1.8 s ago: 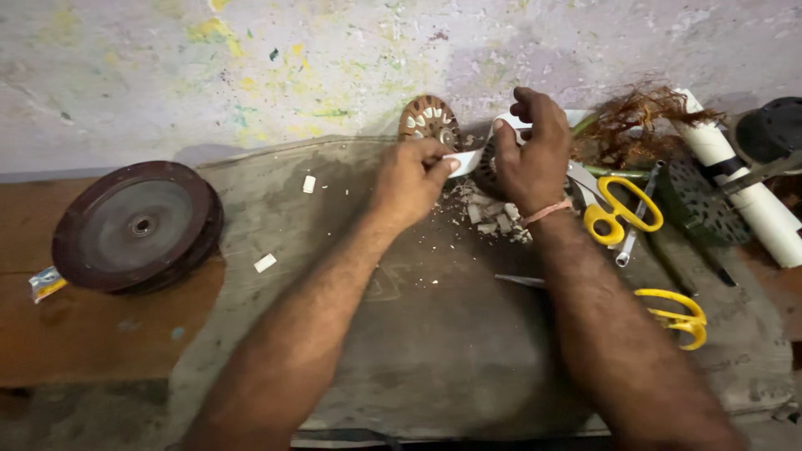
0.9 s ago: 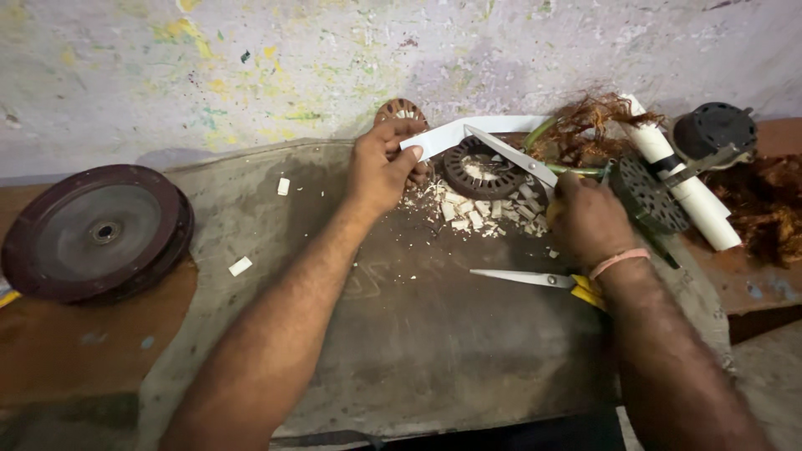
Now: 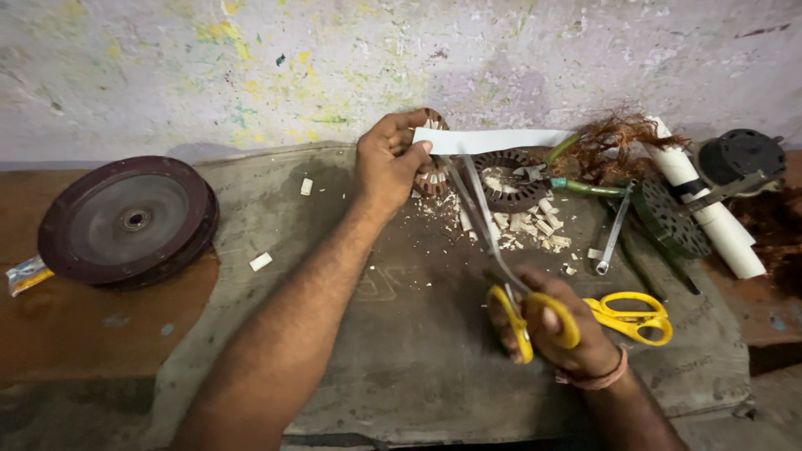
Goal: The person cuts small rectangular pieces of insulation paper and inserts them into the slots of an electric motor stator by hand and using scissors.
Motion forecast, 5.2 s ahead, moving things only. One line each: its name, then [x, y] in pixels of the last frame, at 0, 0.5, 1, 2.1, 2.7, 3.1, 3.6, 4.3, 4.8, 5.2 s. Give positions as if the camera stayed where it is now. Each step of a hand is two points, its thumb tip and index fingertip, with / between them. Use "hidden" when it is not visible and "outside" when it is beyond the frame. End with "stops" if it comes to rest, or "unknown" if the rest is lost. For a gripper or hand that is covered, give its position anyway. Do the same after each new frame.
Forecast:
long white paper strip: [491, 140] [487, 139] [498, 144] [498, 142] [498, 142] [495, 141] [495, 144] [506, 232] [493, 135] [495, 124]
large yellow-handled scissors: [499, 259] [493, 259] [486, 253] [487, 252] [488, 253] [485, 254] [483, 254] [531, 243] [507, 254] [497, 249]
small white paper piece: hidden hidden hidden hidden hidden hidden hidden [445, 245] [441, 265] [441, 265]
left hand: [427, 146]/[424, 118] [425, 140]/[428, 121] [446, 158]/[445, 139] [448, 157]/[447, 140] [448, 156]/[446, 139] [444, 156]/[444, 143] [437, 158]/[437, 147] [438, 238]/[445, 226] [420, 134]/[409, 132] [429, 141]/[428, 120]
right hand: [550, 315]/[496, 278] [551, 308]/[501, 294] [505, 315]/[493, 261] [505, 320]/[496, 260] [508, 320]/[498, 261] [504, 323]/[495, 264] [505, 323]/[493, 267] [551, 302]/[536, 249] [555, 324]/[511, 259] [538, 312]/[500, 258]

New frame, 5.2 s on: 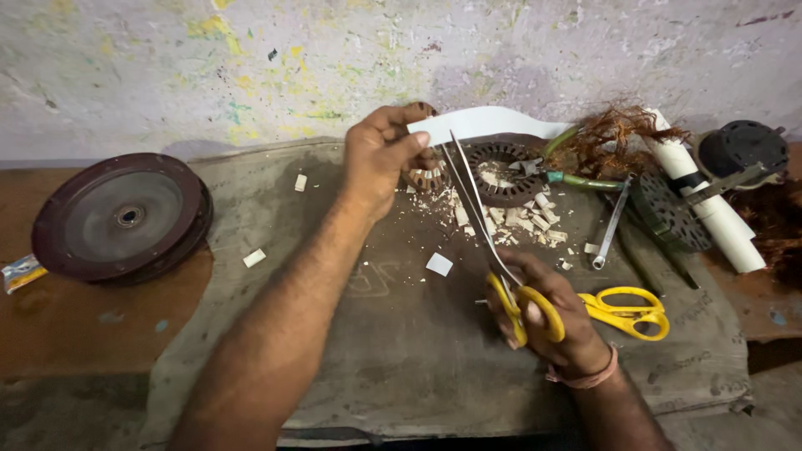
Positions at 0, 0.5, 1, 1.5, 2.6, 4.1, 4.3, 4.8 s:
long white paper strip: [491, 120] [499, 134] [497, 135] [497, 134] [495, 136] [485, 125] [479, 119] [500, 129]
left hand: [425, 138]/[424, 116] [443, 150]/[440, 134] [445, 150]/[441, 136] [444, 149]/[439, 135] [439, 151]/[439, 147] [409, 132]/[405, 126] [404, 123]/[401, 104] [442, 149]/[440, 132]
right hand: [534, 311]/[497, 256] [507, 313]/[494, 253] [504, 313]/[492, 252] [504, 313]/[492, 253] [503, 318]/[491, 259] [537, 324]/[498, 258] [531, 313]/[491, 257] [508, 311]/[492, 252]

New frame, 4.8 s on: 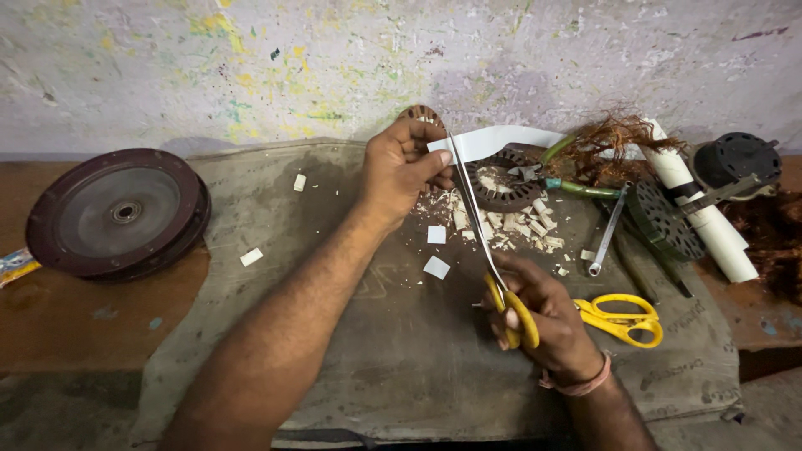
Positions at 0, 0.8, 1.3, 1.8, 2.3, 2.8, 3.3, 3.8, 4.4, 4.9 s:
long white paper strip: [504, 137] [501, 138] [501, 139] [500, 140] [500, 134] [500, 144] [507, 192] [493, 158] [487, 132] [491, 137]
large yellow-handled scissors: [486, 249] [486, 249] [486, 249] [485, 250] [484, 251] [482, 254] [506, 248] [499, 250] [485, 250] [482, 251]
left hand: [446, 154]/[444, 138] [446, 155]/[444, 141] [446, 154]/[444, 140] [445, 156]/[443, 141] [444, 153]/[439, 144] [436, 155]/[431, 150] [448, 186]/[441, 184] [442, 196]/[439, 187] [429, 143]/[425, 123] [440, 154]/[438, 138]

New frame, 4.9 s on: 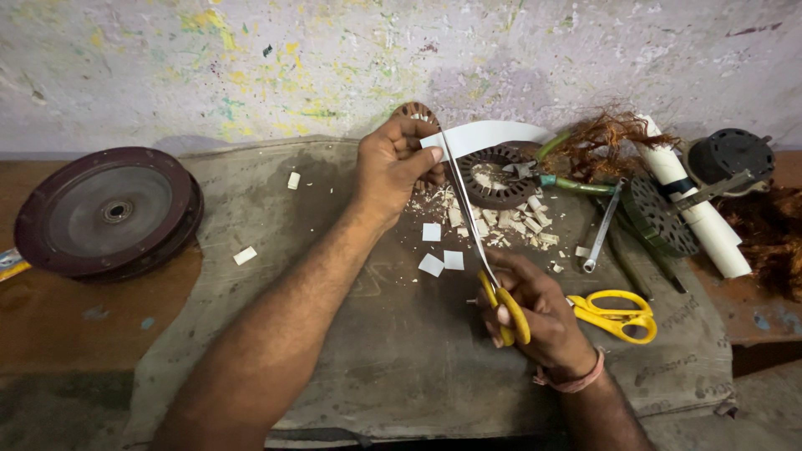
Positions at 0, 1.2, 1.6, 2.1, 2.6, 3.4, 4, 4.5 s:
long white paper strip: [489, 133] [490, 136] [488, 136] [488, 136] [487, 135] [503, 163] [485, 131] [487, 131]
large yellow-handled scissors: [480, 248] [480, 247] [479, 247] [479, 248] [477, 249] [498, 244] [495, 254] [487, 245]
left hand: [437, 151]/[435, 134] [437, 152]/[437, 136] [438, 152]/[437, 136] [439, 151]/[436, 136] [432, 146]/[432, 141] [442, 160]/[436, 156] [420, 149]/[419, 143] [436, 144]/[435, 125]
right hand: [500, 314]/[484, 254] [498, 315]/[487, 254] [500, 315]/[486, 255] [499, 316]/[486, 257] [500, 319]/[485, 261] [516, 317]/[502, 258] [526, 320]/[500, 258] [525, 307]/[490, 254]

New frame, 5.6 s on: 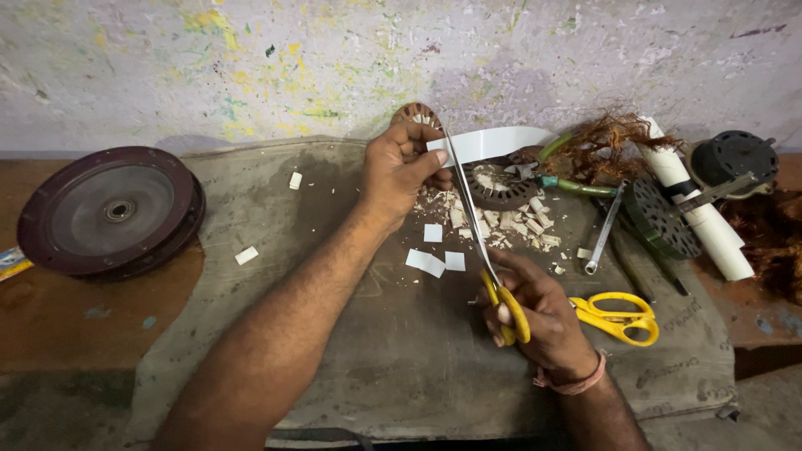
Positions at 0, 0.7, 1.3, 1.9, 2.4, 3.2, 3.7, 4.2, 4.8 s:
large yellow-handled scissors: [481, 246] [483, 246] [483, 246] [483, 248] [482, 248] [533, 255] [558, 204] [547, 207] [547, 207]
small white paper piece: hidden hidden hidden hidden hidden [431, 164] [433, 253] [441, 242] [403, 242]
left hand: [441, 152]/[439, 139] [441, 152]/[438, 140] [440, 153]/[437, 140] [441, 153]/[437, 140] [441, 152]/[438, 140] [435, 167]/[438, 139] [431, 250]/[433, 240] [426, 238]/[431, 226] [389, 243]/[393, 233]
right hand: [501, 312]/[489, 252] [505, 312]/[489, 253] [505, 312]/[491, 255] [499, 314]/[488, 254] [500, 314]/[490, 254] [532, 301]/[533, 252] [570, 230]/[565, 211] [487, 291]/[488, 273] [472, 290]/[452, 280]

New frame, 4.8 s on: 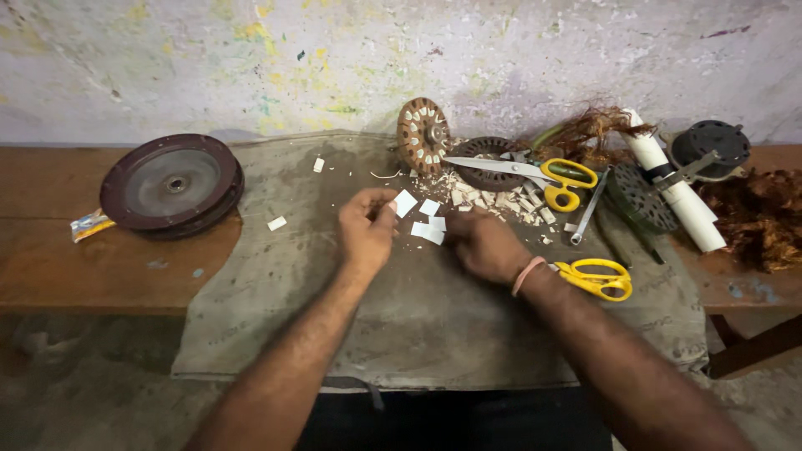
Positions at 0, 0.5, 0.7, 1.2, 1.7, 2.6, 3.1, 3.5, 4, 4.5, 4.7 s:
smaller yellow-handled scissors: [560, 269] [560, 269] [537, 238] [558, 253] [558, 253] [558, 253] [558, 253] [558, 253] [558, 253] [525, 224] [526, 226]
small white paper piece: [403, 203] [424, 222] [454, 242] [465, 252] [467, 252] [464, 253] [463, 253] [464, 253] [465, 251] stops
left hand: [392, 203]/[395, 195] [412, 216]/[419, 209] [440, 237]/[449, 231] [457, 243]/[458, 226] [459, 244]/[457, 243] [455, 246]/[455, 246] [452, 249]/[453, 251] [448, 255]/[456, 252] [446, 256]/[456, 251] [458, 257]/[459, 248] [468, 255]/[462, 248]
right hand: [462, 245]/[445, 237] [486, 266]/[485, 237] [515, 235]/[512, 221] [473, 244]/[463, 236] [474, 249]/[473, 237] [470, 249]/[474, 245] [478, 250]/[466, 244] [489, 259]/[472, 250] [493, 267]/[474, 249] [533, 237]/[532, 228] [533, 232]/[530, 214]

